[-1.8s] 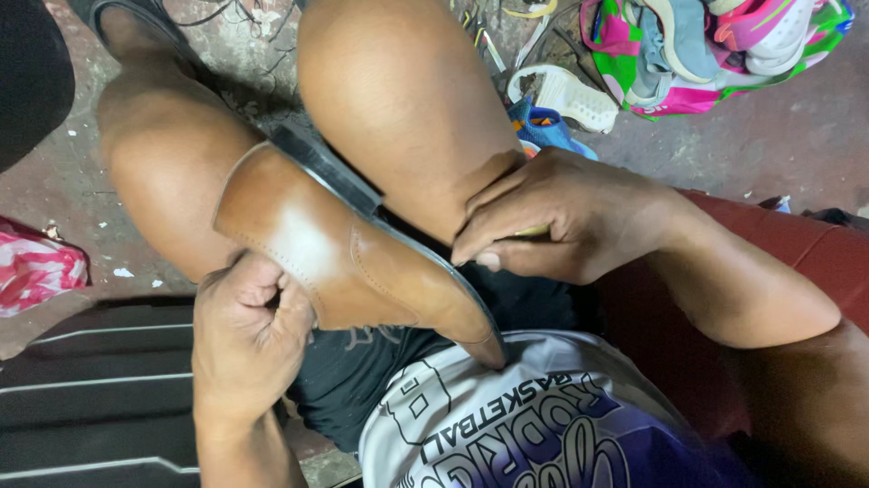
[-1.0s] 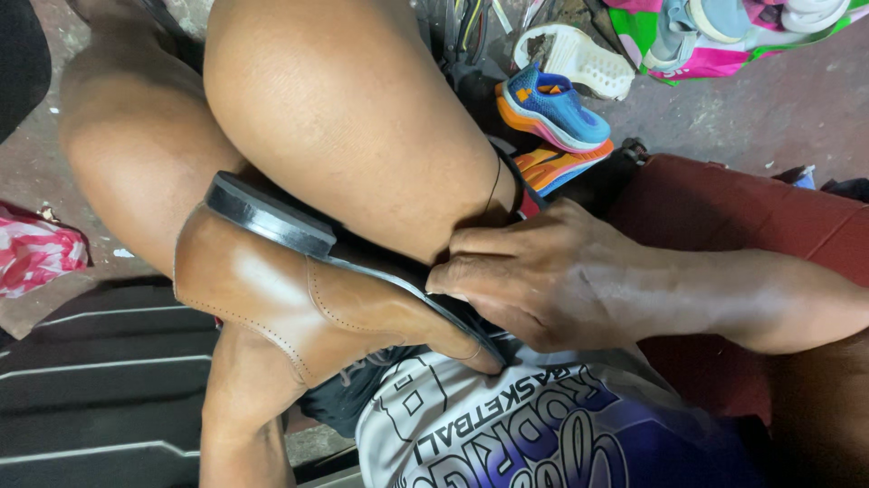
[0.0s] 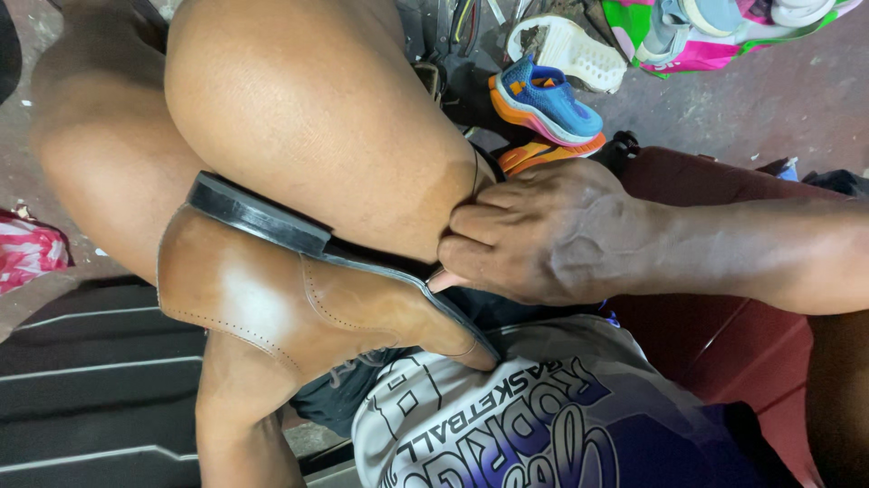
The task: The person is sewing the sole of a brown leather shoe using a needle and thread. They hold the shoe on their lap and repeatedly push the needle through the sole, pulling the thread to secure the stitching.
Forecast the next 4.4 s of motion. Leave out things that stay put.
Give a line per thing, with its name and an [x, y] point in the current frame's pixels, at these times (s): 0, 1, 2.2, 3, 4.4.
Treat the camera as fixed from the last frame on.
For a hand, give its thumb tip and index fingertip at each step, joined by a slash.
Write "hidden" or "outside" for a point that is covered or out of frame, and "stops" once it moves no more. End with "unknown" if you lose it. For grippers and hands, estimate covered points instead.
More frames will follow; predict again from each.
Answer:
brown leather shoe: [310, 289] [288, 285] [292, 281] [306, 285] [296, 291]
sewing awl with yellowish handle: hidden hidden hidden [493, 276] [457, 273]
black thread: [474, 176] [466, 333] [450, 212] [450, 224] [445, 203]
left hand: [390, 258]/[380, 239] [448, 278]/[436, 253] [473, 332]/[389, 203] [267, 325]/[254, 317] [322, 339]/[308, 293]
right hand: [444, 296]/[474, 248] [492, 287]/[537, 234] unknown

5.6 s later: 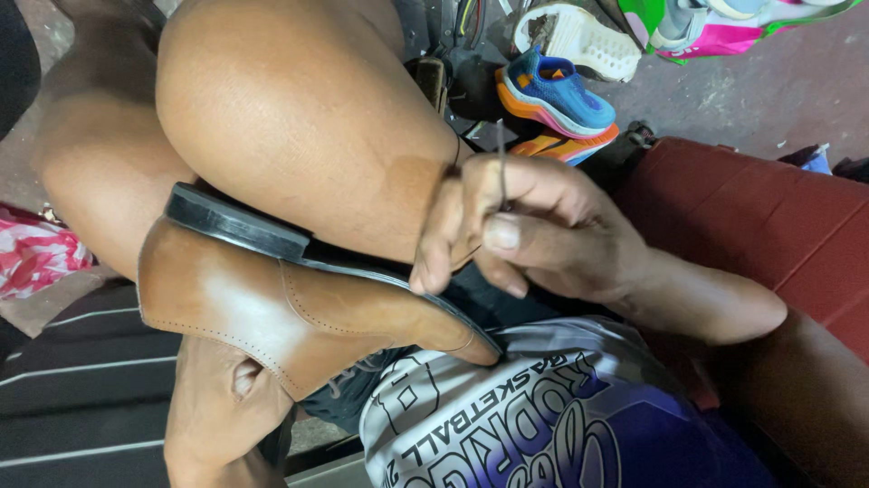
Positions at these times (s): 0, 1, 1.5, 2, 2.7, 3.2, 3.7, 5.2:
brown leather shoe: [301, 296] [291, 293] [269, 321] [263, 316] [275, 286] [276, 270] [286, 267] [294, 275]
sewing awl with yellowish handle: [502, 190] [420, 248] [428, 332] [372, 366] [388, 312] hidden hidden [482, 239]
black thread: [454, 169] [446, 186] [462, 180] [462, 180] [462, 180] [462, 180] [462, 180] [191, 394]
left hand: [321, 339]/[312, 310] [325, 336]/[309, 312] [286, 395]/[258, 336] [295, 386]/[274, 334] [366, 356]/[332, 316] [382, 329]/[336, 298] [392, 320]/[343, 290] [80, 389]/[122, 384]
right hand: [494, 229]/[498, 258] [425, 246]/[414, 289] [474, 319]/[440, 307] [437, 370]/[378, 353] [466, 322]/[392, 301] [440, 298]/[378, 295] [423, 313]/[394, 295] [453, 276]/[424, 279]

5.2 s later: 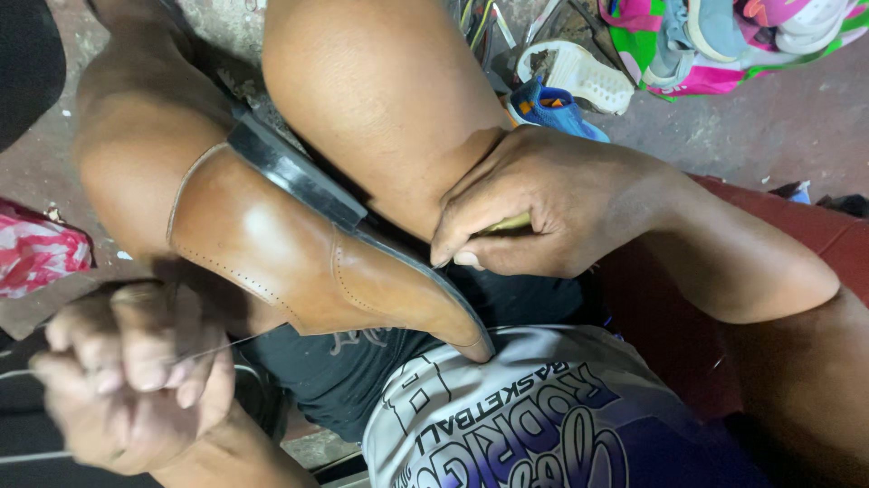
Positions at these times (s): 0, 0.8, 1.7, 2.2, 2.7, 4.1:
brown leather shoe: [323, 251] [325, 272] [322, 281] [314, 280] [310, 282] [318, 278]
sewing awl with yellowish handle: [500, 226] [436, 277] [420, 279] hidden hidden hidden
black thread: [231, 344] [498, 170] [478, 168] [470, 167] [466, 166] [486, 164]
left hand: [110, 349]/[147, 350] [335, 309]/[331, 278] [340, 304]/[342, 283] [336, 305]/[341, 288] [337, 320]/[347, 305] [326, 286]/[322, 260]
right hand: [472, 260]/[444, 263] [455, 278]/[435, 272] [459, 281]/[428, 272] [453, 296]/[423, 272] [453, 306]/[424, 276] [453, 277]/[499, 238]

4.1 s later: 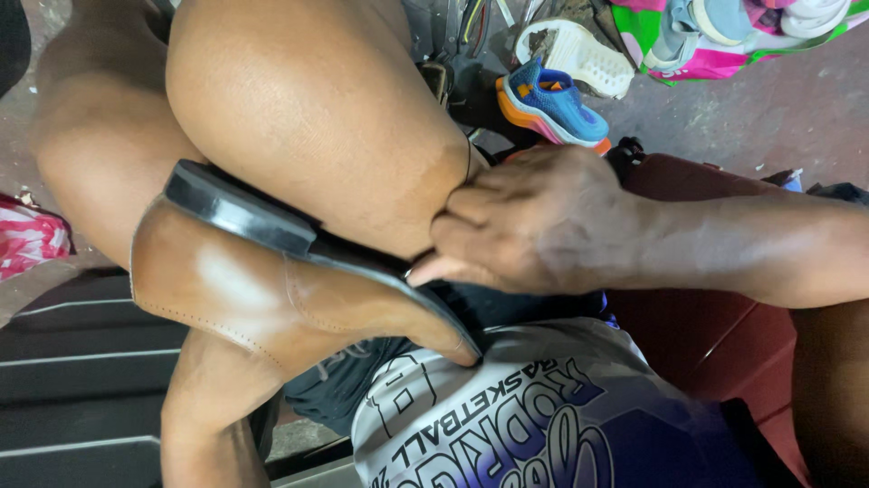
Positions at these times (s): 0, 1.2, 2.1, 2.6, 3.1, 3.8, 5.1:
brown leather shoe: [296, 278] [296, 252] [273, 264] [281, 267] [276, 268] [292, 283] [307, 275]
sewing awl with yellowish handle: hidden [483, 285] [501, 270] hidden hidden [460, 291] [464, 273]
black thread: [468, 160] [346, 310] [381, 300] [390, 288] [420, 250] [449, 220] [469, 197]
left hand: [304, 286]/[300, 259] [340, 307]/[321, 253] [366, 317]/[325, 238] [446, 340]/[324, 239] [439, 325]/[324, 207] [270, 318]/[244, 353] [333, 315]/[308, 265]
right hand: [436, 279]/[484, 237] [460, 322]/[442, 284] [471, 324]/[467, 318] [444, 240]/[434, 232] [540, 223]/[512, 198] [412, 355]/[384, 262] [419, 336]/[406, 274]

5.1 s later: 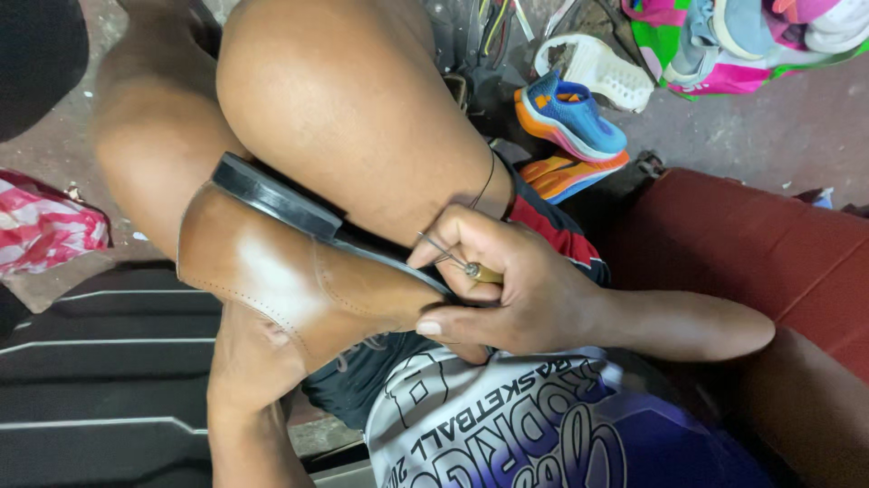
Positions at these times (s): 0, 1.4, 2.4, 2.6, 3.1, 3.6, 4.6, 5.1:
brown leather shoe: [323, 271] [308, 290] [301, 278] [289, 289] [302, 329] [304, 312] [299, 268] [301, 261]
sewing awl with yellowish handle: [472, 270] [456, 259] [444, 208] [497, 176] [384, 369] [375, 362] hidden hidden
black thread: [478, 197] [452, 276] [439, 241] [411, 274] [499, 203] [499, 203] hidden hidden
left hand: [347, 310]/[324, 262] [323, 323]/[291, 295] [353, 334]/[323, 305] [315, 347]/[308, 323] [308, 393]/[288, 335] [319, 384]/[268, 306] [397, 323]/[361, 299] [393, 320]/[362, 288]
right hand: [429, 329]/[417, 271] [464, 283]/[470, 255] [446, 203]/[443, 251] [492, 192]/[450, 206] [448, 354]/[392, 346] [442, 356]/[385, 346] [437, 282]/[383, 276] [412, 291]/[390, 271]

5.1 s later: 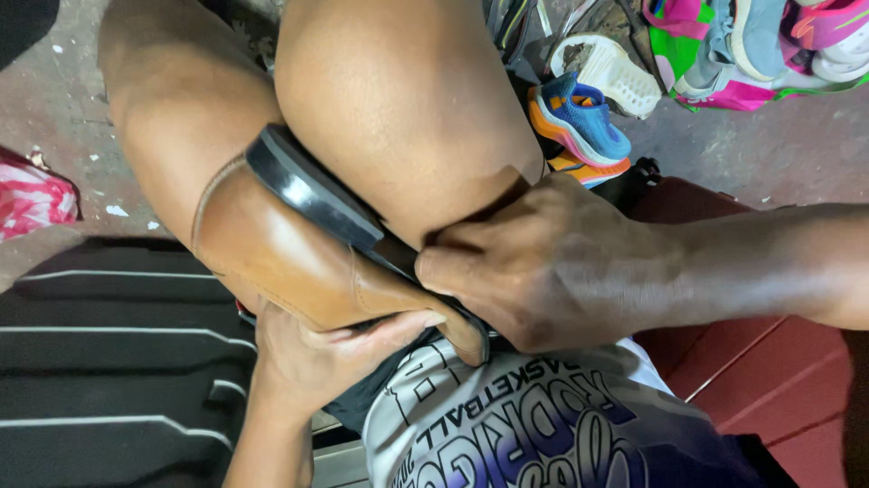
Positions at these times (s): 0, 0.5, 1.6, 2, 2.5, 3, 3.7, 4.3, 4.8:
brown leather shoe: [333, 255] [341, 270] [387, 262] [444, 221] [397, 249] [356, 274] [353, 275] [363, 256] [332, 265]
sewing awl with yellowish handle: hidden [518, 246] [506, 258] hidden hidden hidden [555, 223] [510, 265] [438, 292]
black thread: hidden hidden hidden [290, 207] hidden hidden [460, 237] [447, 275] [417, 303]
left hand: [422, 324]/[394, 289] [27, 321]/[26, 304] [334, 297]/[334, 294] [392, 244]/[413, 224] [344, 267]/[359, 227] [316, 298]/[327, 278] [435, 323]/[392, 311] [391, 289]/[383, 251] [464, 335]/[433, 202]
right hand: [460, 301]/[442, 279] [481, 275]/[463, 274] [475, 276]/[451, 259] [480, 239]/[467, 223] [487, 293]/[471, 267] [464, 284]/[517, 242] [509, 256]/[585, 223] [486, 305]/[461, 251] [458, 320]/[461, 299]

